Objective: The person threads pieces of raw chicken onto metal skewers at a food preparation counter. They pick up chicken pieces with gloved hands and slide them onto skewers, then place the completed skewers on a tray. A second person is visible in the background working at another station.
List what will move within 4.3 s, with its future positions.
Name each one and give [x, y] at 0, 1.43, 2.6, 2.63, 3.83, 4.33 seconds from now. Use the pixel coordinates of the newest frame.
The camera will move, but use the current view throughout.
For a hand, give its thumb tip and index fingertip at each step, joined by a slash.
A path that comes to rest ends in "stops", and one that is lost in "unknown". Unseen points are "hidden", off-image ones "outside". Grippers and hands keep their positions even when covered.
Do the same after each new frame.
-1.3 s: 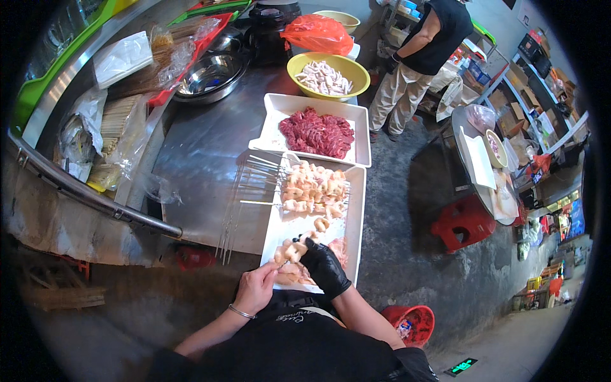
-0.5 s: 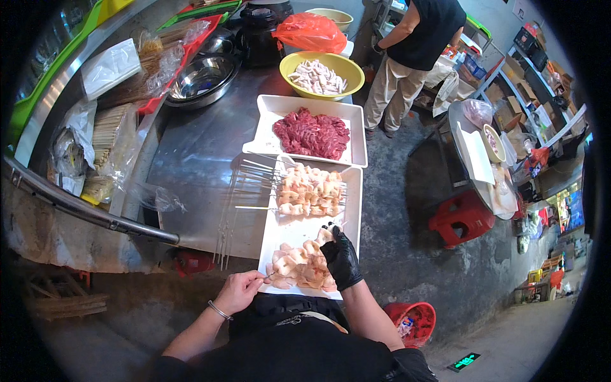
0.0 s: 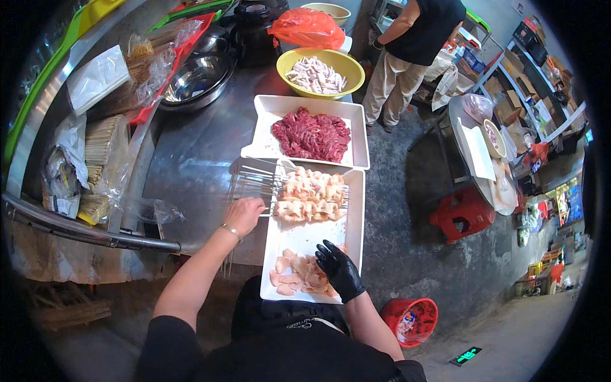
thin metal skewer: hidden [273, 291] [282, 290] [282, 290] [285, 289] [289, 287]
raw chicken piece: hidden [321, 259] [335, 256] [334, 256] [329, 261] [314, 274]
left hand: [262, 207]/[258, 208] [259, 299]/[264, 293] [269, 298]/[275, 291] [269, 298]/[275, 291] [274, 297]/[277, 289] [285, 290]/[291, 281]
right hand: [338, 247]/[326, 241] [325, 254]/[320, 252] [334, 259]/[330, 250] [335, 257]/[330, 249] [338, 266]/[338, 256] [337, 262]/[332, 257]

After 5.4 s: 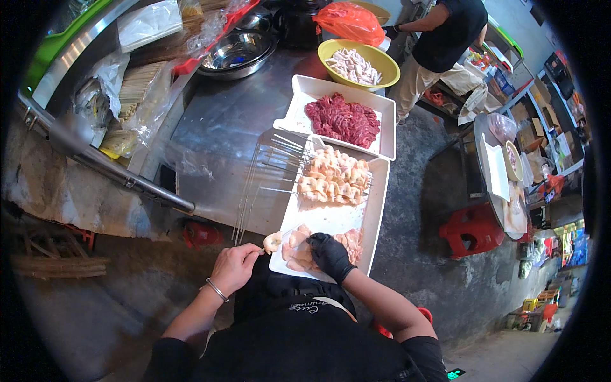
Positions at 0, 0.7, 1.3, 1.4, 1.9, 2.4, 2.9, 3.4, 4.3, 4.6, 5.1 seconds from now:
thin metal skewer: [267, 248] [275, 260] [282, 262] [282, 262] [286, 256] [285, 260] [290, 263] [292, 264] [300, 252] [306, 248] [310, 250]
raw chicken piece: [273, 243] [279, 258] [289, 259] [288, 258] [290, 254] [287, 258] [291, 264] [293, 265] [304, 251] stops
raw chicken piece: hidden [334, 234] [341, 236] [341, 235] [338, 240] [334, 241] [335, 241] [338, 241] [333, 234] [327, 237] [317, 248]
left hand: [257, 253]/[259, 251] [261, 266]/[264, 260] [274, 266]/[277, 264] [271, 266]/[274, 262] [271, 263]/[276, 259] [268, 267]/[273, 264] [274, 275]/[277, 270] [275, 275]/[279, 271] [289, 264]/[286, 263] [295, 257]/[292, 256] [298, 259]/[297, 257]
right hand: [313, 251]/[309, 242] [342, 233]/[334, 229] [341, 236]/[339, 228] [347, 233]/[343, 225] [339, 241]/[334, 236] [344, 240]/[338, 236] [340, 245]/[341, 236] [347, 239]/[343, 231] [341, 237]/[330, 236] [333, 242]/[325, 241] [318, 250]/[309, 251]

